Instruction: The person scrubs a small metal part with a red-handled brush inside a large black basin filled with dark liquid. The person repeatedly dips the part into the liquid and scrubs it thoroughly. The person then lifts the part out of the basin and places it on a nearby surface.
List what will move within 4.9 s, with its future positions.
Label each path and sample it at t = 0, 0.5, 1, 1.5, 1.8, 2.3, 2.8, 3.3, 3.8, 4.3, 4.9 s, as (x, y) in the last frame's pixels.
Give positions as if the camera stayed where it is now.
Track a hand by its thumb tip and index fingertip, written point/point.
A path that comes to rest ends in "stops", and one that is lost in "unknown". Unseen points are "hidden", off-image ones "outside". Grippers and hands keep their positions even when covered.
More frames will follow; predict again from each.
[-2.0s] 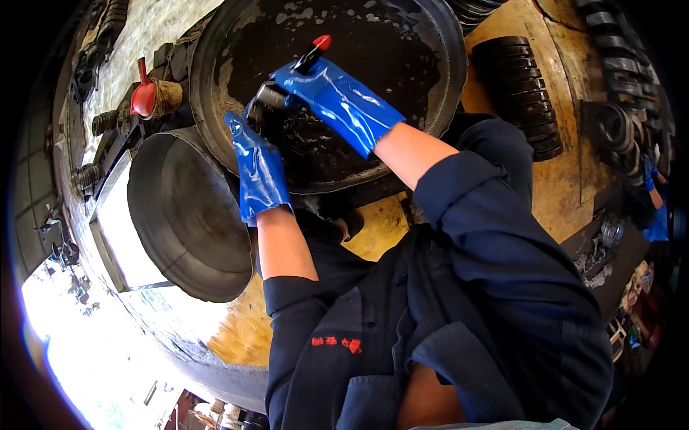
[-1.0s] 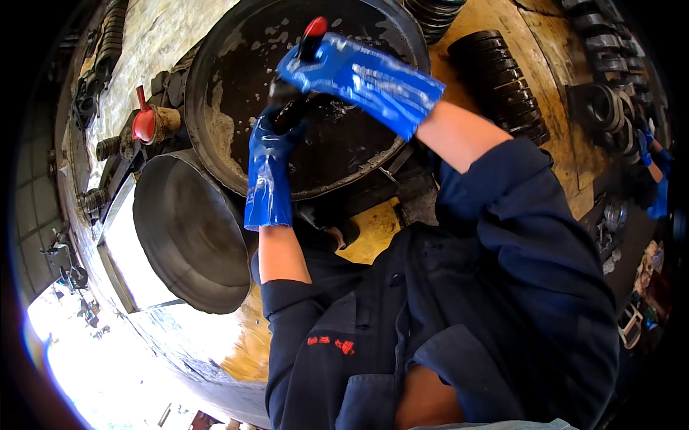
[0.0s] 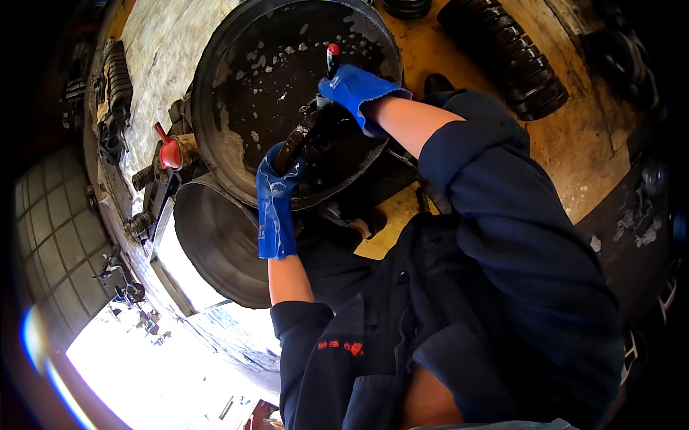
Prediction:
red-tipped cleaning brush: (329, 80) (320, 83) (266, 111) (294, 58) (288, 81) (283, 94) (321, 94) (301, 86) (297, 83) (299, 87) (309, 96)
curved dark metal part: (298, 134) (323, 123) (286, 150) (290, 127) (287, 134) (289, 141) (298, 138) (294, 135) (287, 134) (272, 128) (268, 135)
left hand: (302, 161)/(289, 143) (319, 126)/(313, 121) (306, 139)/(297, 118) (307, 151)/(296, 132) (306, 159)/(294, 137) (306, 169)/(295, 148) (306, 159)/(290, 146) (306, 158)/(291, 141) (298, 157)/(285, 142) (277, 154)/(274, 146) (271, 151)/(273, 143)
right hand: (319, 85)/(326, 95) (318, 87)/(324, 90) (259, 118)/(269, 112) (274, 82)/(289, 90) (282, 96)/(301, 95) (279, 106)/(292, 106) (326, 97)/(334, 90) (289, 102)/(304, 107) (292, 95)/(306, 103) (289, 101)/(293, 109) (299, 100)/(307, 102)

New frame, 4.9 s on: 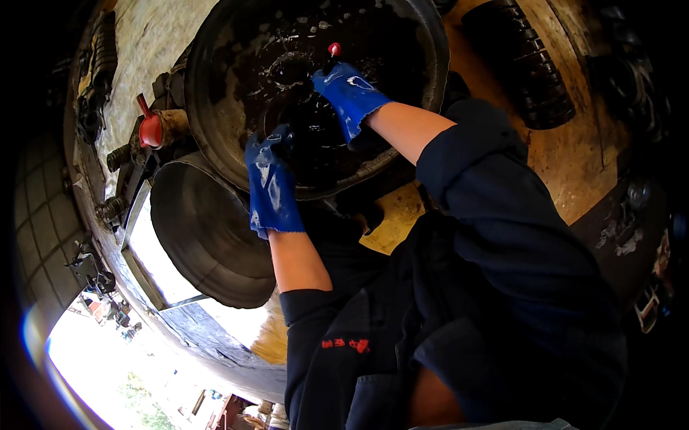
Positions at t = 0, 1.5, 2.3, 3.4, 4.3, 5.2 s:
red-tipped cleaning brush: (326, 73) (324, 73) (351, 76) (355, 84) (322, 72) (311, 51)
curved dark metal part: (274, 111) (285, 102) hidden (297, 103) (301, 98) (277, 105)
left hand: (277, 130)/(278, 121) (288, 102)/(278, 104) (305, 111)/(292, 86) (314, 109)/(282, 108) (304, 103)/(298, 89) (287, 111)/(272, 105)
right hand: (316, 76)/(321, 80) (334, 82)/(326, 80) (340, 88)/(351, 83) (346, 91)/(354, 89) (311, 78)/(309, 77) (299, 62)/(301, 60)

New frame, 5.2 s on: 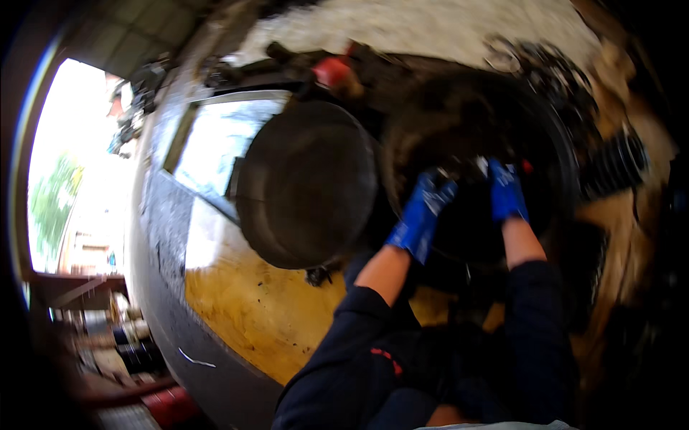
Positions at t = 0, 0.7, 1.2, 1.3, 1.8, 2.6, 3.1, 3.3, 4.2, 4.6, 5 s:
red-tipped cleaning brush: (498, 167) (468, 177) (447, 234) (455, 230) (474, 207) (481, 205) (468, 176) (451, 217) (451, 224) (448, 185) (495, 178)
curved dark metal part: (452, 174) (432, 178) (431, 185) (431, 184) (440, 180) (431, 185) (433, 178) (430, 179) (434, 181) (420, 179) (439, 178)
left hand: (455, 184)/(447, 170) (415, 165)/(436, 173) (415, 163)/(435, 170) (418, 164)/(435, 167) (434, 188)/(437, 166) (434, 179)/(433, 170) (429, 163)/(438, 167) (421, 161)/(433, 168) (421, 159)/(434, 171) (410, 156)/(428, 171) (417, 161)/(435, 171)
right hand: (488, 166)/(487, 164) (459, 175)/(459, 188) (443, 237)/(445, 235) (450, 238)/(454, 237) (463, 201)/(460, 211) (472, 202)/(469, 208) (457, 173)/(457, 182) (443, 217)/(438, 208) (447, 229)/(441, 219) (445, 191)/(443, 190) (488, 175)/(484, 181)

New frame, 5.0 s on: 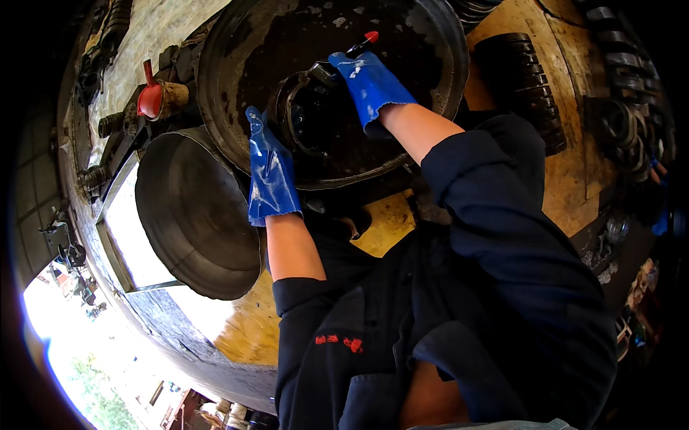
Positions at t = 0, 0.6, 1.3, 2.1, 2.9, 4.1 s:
red-tipped cleaning brush: (342, 59) (306, 84) (340, 54) (394, 85) (344, 91) (364, 70)
curved dark metal part: (285, 104) (282, 109) (287, 93) (333, 89) (308, 97) (301, 90)
left hand: (248, 110)/(279, 101) (253, 104)/(283, 95) (298, 100)/(298, 99) (343, 91)/(326, 92) (333, 78)/(325, 81) (318, 133)/(310, 118)
right hand: (331, 62)/(333, 70) (293, 93)/(291, 98) (338, 61)/(339, 65) (380, 96)/(382, 96) (363, 87)/(366, 79) (351, 75)/(346, 81)

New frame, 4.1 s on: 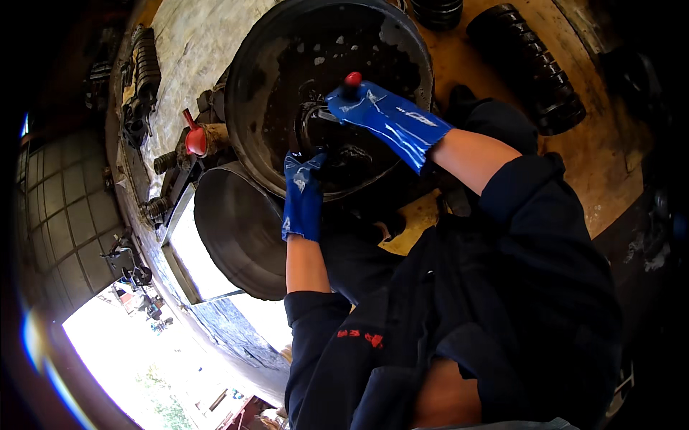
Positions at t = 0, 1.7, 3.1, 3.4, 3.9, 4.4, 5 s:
red-tipped cleaning brush: (341, 99) (306, 91) (348, 106) (331, 107) (330, 146) (348, 90) (310, 123)
curved dark metal part: (303, 127) (293, 140) (313, 113) (300, 129) (317, 158) (300, 134) (303, 159)
left hand: (324, 159)/(316, 147) (313, 151)/(306, 144) (301, 126)/(306, 128) (303, 132)/(301, 133) (317, 126)/(318, 127) (320, 144)/(314, 137) (319, 162)/(313, 151)
right hand: (329, 108)/(331, 112) (298, 100)/(305, 108) (337, 128)/(331, 124) (329, 120)/(338, 122) (333, 156)/(337, 157) (338, 96)/(343, 111) (303, 133)/(309, 138)

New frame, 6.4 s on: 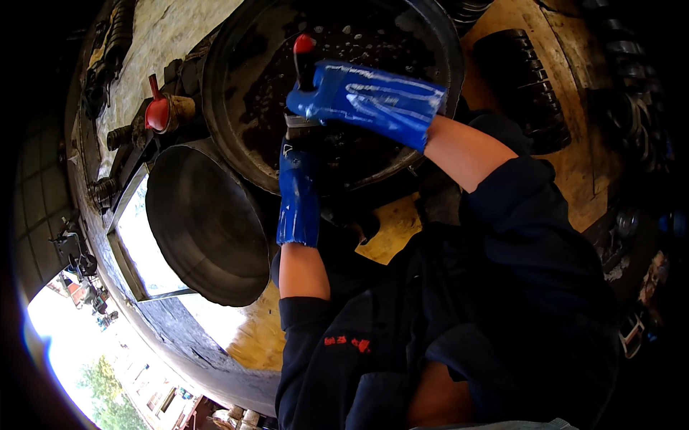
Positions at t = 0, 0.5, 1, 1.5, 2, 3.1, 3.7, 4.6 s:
red-tipped cleaning brush: (304, 88) (353, 50) (332, 60) (315, 79) (305, 88) (375, 49) (302, 117) (295, 95)
curved dark metal part: (299, 142) (309, 119) (288, 115) (288, 124) (285, 136) (326, 107) (282, 152) (287, 144)
left hand: (327, 141)/(314, 131) (331, 143)/(323, 129) (314, 133)/(305, 125) (313, 135)/(300, 123) (312, 134)/(305, 122) (332, 114)/(326, 106) (303, 151)/(296, 139) (317, 146)/(304, 131)
right hand: (291, 87)/(303, 95) (345, 55)/(351, 62) (324, 72)/(331, 81) (307, 82)/(305, 85) (302, 88)/(305, 89) (369, 53)/(373, 63) (297, 124)/(299, 127) (294, 102)/(309, 104)

